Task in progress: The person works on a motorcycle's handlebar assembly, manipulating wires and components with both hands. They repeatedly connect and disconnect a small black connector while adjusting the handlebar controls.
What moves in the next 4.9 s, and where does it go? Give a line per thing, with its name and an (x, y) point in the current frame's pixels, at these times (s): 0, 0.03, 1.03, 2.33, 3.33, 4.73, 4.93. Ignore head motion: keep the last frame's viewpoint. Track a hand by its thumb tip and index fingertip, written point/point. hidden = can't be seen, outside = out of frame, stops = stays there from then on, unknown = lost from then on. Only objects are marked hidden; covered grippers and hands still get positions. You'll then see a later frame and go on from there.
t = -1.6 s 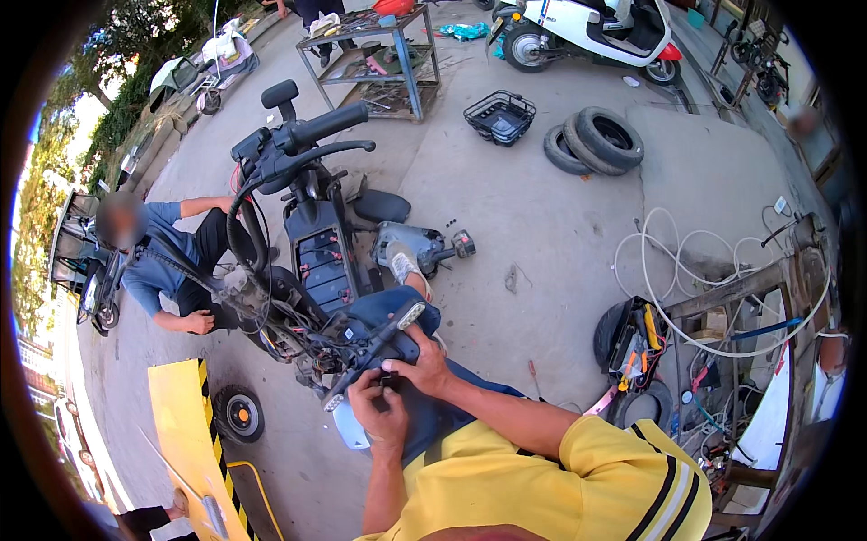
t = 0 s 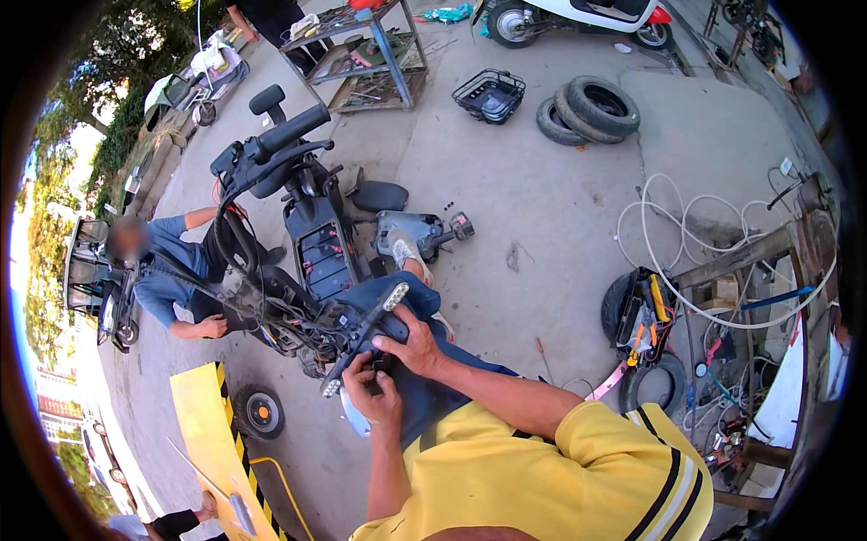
black headlight assembly with turn signals: (368, 338) (368, 339) (371, 344) (371, 346) (372, 348) (375, 358) (374, 359)
small black metal bracket: (375, 365) (375, 366) (382, 371) (373, 376) (383, 374) (353, 387) (352, 388)
left hand: (378, 374)/(374, 377) (379, 374)/(374, 377) (387, 379)/(378, 380) (375, 375)/(363, 377) (386, 380)/(367, 376) (355, 388)/(347, 388) (353, 389)/(346, 387)
right hand: (377, 340)/(385, 305) (378, 341)/(385, 305) (380, 343)/(388, 305) (386, 333)/(390, 299) (388, 333)/(392, 300) (388, 371)/(398, 324) (389, 371)/(399, 321)

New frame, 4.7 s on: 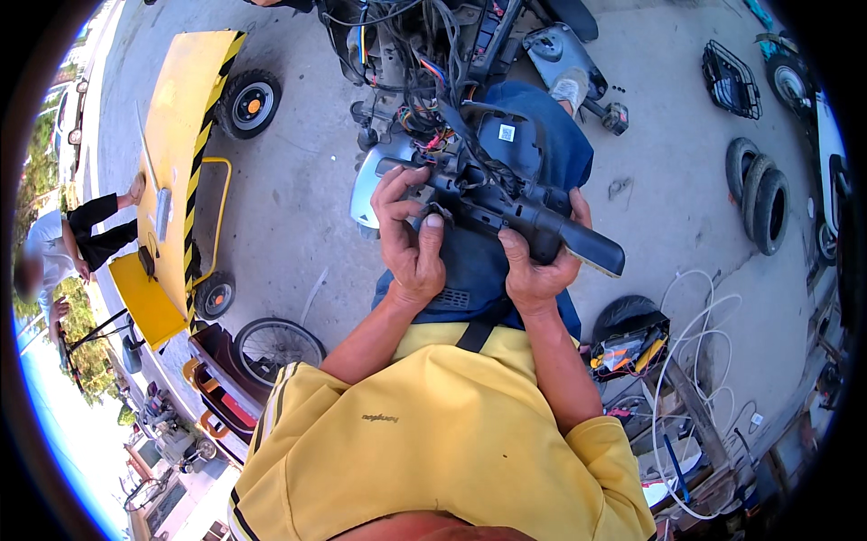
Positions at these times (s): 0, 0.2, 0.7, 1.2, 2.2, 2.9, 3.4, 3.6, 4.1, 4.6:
black headlight assembly with turn signals: (499, 206) (496, 206) (499, 194) (508, 194) (496, 196) (504, 190) (507, 189) (508, 190) (511, 189) (512, 184)
small black metal bracket: (433, 211) (432, 210) (452, 218) (473, 229) (415, 208) (451, 228) (476, 224) (461, 210) (483, 226) (496, 212)
left hand: (436, 215)/(424, 204) (433, 214)/(423, 202) (445, 219)/(434, 214) (459, 229)/(451, 223) (413, 215)/(407, 206) (439, 229)/(425, 226) (455, 222)/(443, 218) (457, 216)/(450, 207) (477, 245)/(475, 222) (493, 236)/(491, 219)
right hand: (498, 235)/(559, 197) (499, 235)/(565, 197) (531, 222)/(581, 183) (559, 197)/(585, 165) (518, 220)/(574, 180) (551, 199)/(582, 166) (559, 206)/(580, 170) (558, 205)/(579, 170) (564, 203)/(581, 166) (568, 191)/(576, 159)

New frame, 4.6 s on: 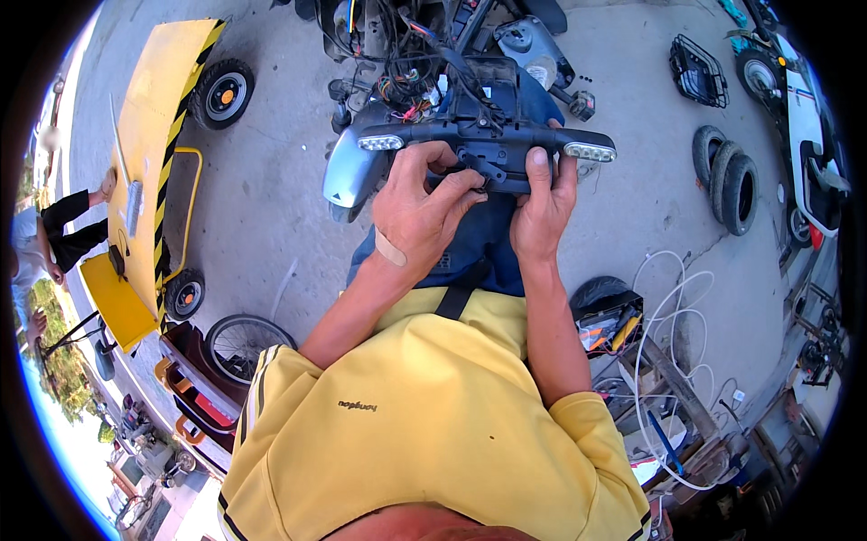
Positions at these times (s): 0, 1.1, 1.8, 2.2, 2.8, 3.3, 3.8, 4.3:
black headlight assembly with turn signals: (488, 146) (492, 142) (492, 125) (491, 121) (488, 126) (491, 110) (507, 106) (506, 116)
small black metal bracket: (474, 168) (479, 171) (450, 96) (388, 78) (355, 93) (391, 128) (450, 146) (445, 147)
left hand: (471, 193)/(469, 173) (469, 180)/(463, 165) (438, 98)/(445, 107) (356, 83)/(377, 82) (328, 110)/(341, 102) (376, 142)/(382, 130) (432, 155)/(439, 146) (426, 152)/(434, 143)
right hand: (542, 148)/(548, 125) (539, 133)/(552, 107) (551, 104)/(532, 101) (557, 112)/(536, 107) (540, 135)/(539, 107) (524, 154)/(559, 118) (539, 155)/(575, 123) (545, 155)/(570, 127)

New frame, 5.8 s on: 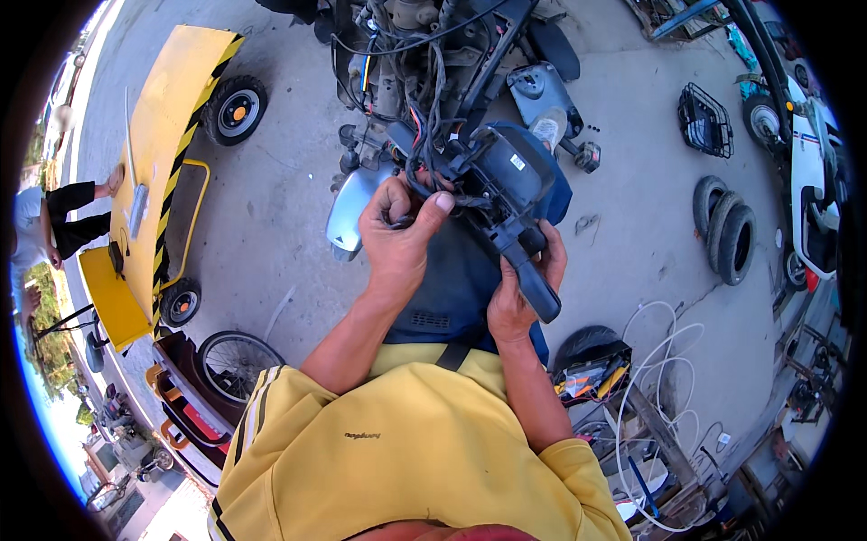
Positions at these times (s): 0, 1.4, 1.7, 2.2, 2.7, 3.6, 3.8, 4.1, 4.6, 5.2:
black headlight assembly with turn signals: (490, 196) (481, 208) (491, 208) (494, 208) (495, 207) (482, 218) (476, 217) (485, 217) (502, 206) (501, 201)
small black metal bracket: (402, 216) (382, 200) (399, 187) (403, 218) (419, 216) (419, 215) (419, 209) (426, 207) (441, 206) (456, 206)
left hand: (446, 195)/(400, 221) (431, 187)/(391, 208) (452, 181)/(402, 195) (449, 211)/(407, 218) (462, 221)/(429, 219) (452, 220)/(428, 213) (445, 211)/(432, 200) (457, 206)/(447, 192) (449, 214)/(442, 206) (457, 213)/(451, 188)
right hand: (502, 252)/(546, 223) (495, 258)/(535, 230) (515, 248)/(555, 219) (519, 245)/(551, 219) (518, 242)/(552, 216) (484, 266)/(529, 239) (478, 267)/(519, 245) (479, 272)/(525, 249) (510, 254)/(552, 226) (513, 249)/(550, 218)

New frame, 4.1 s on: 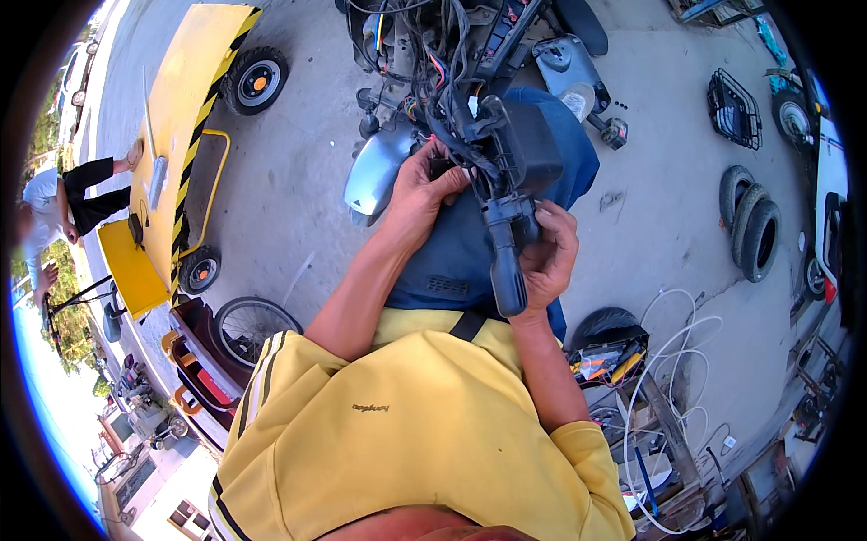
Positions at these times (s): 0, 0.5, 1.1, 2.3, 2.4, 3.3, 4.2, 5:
black headlight assembly with turn signals: (501, 179) (520, 170) (519, 164) (517, 173) stops
small black metal bracket: (442, 168) (457, 167) (471, 167) (508, 146) (509, 145) (505, 156) (510, 165) (506, 155)
left hand: (473, 168)/(464, 154) (465, 175)/(458, 168) (472, 174)/(468, 149) (490, 145)/(494, 131) (490, 144)/(494, 129) (480, 163)/(492, 149) (488, 170)/(496, 157) (482, 158)/(489, 143)
right hand: (494, 236)/(542, 213) (527, 219)/(572, 193) (531, 214)/(570, 184) (529, 208)/(563, 180) (531, 208)/(564, 179) (542, 205)/(564, 169) stops

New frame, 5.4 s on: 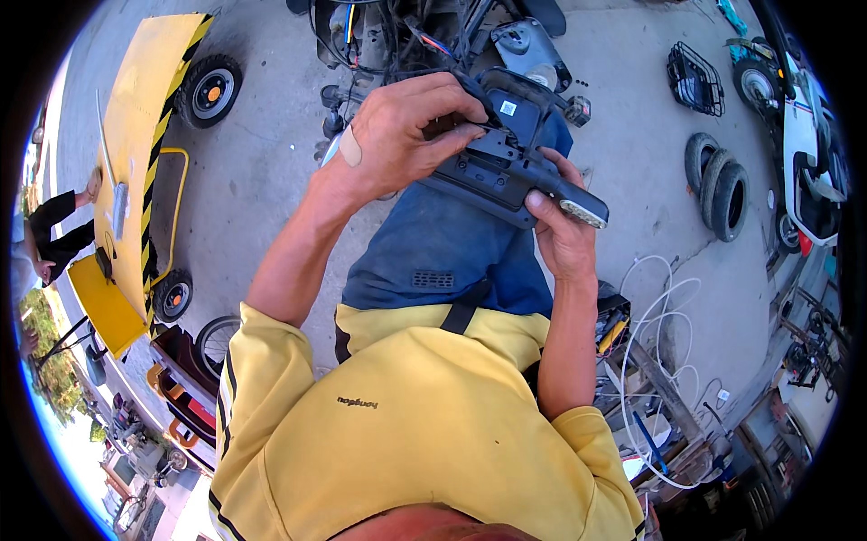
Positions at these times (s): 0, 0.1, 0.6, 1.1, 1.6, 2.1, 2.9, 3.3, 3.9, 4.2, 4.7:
small black metal bracket: (496, 139) (497, 141) (481, 139) (467, 144) hidden hidden hidden hidden (488, 147) (486, 145) (479, 147)
left hand: (469, 134)/(477, 117) (473, 131)/(480, 115) (463, 140)/(468, 127) (440, 150)/(450, 136) (444, 155)/(455, 149) (449, 161)/(466, 151) (449, 172)/(483, 153) (460, 148)/(488, 137) (470, 139)/(483, 132) (465, 138)/(478, 129) (459, 142)/(470, 130)
right hand: (527, 195)/(542, 149) (526, 196)/(541, 150) (514, 200)/(534, 155) (507, 205)/(529, 159) (505, 209)/(532, 159) (503, 215)/(534, 167) (504, 211)/(535, 163) (510, 203)/(533, 156) (516, 196)/(528, 153) stops

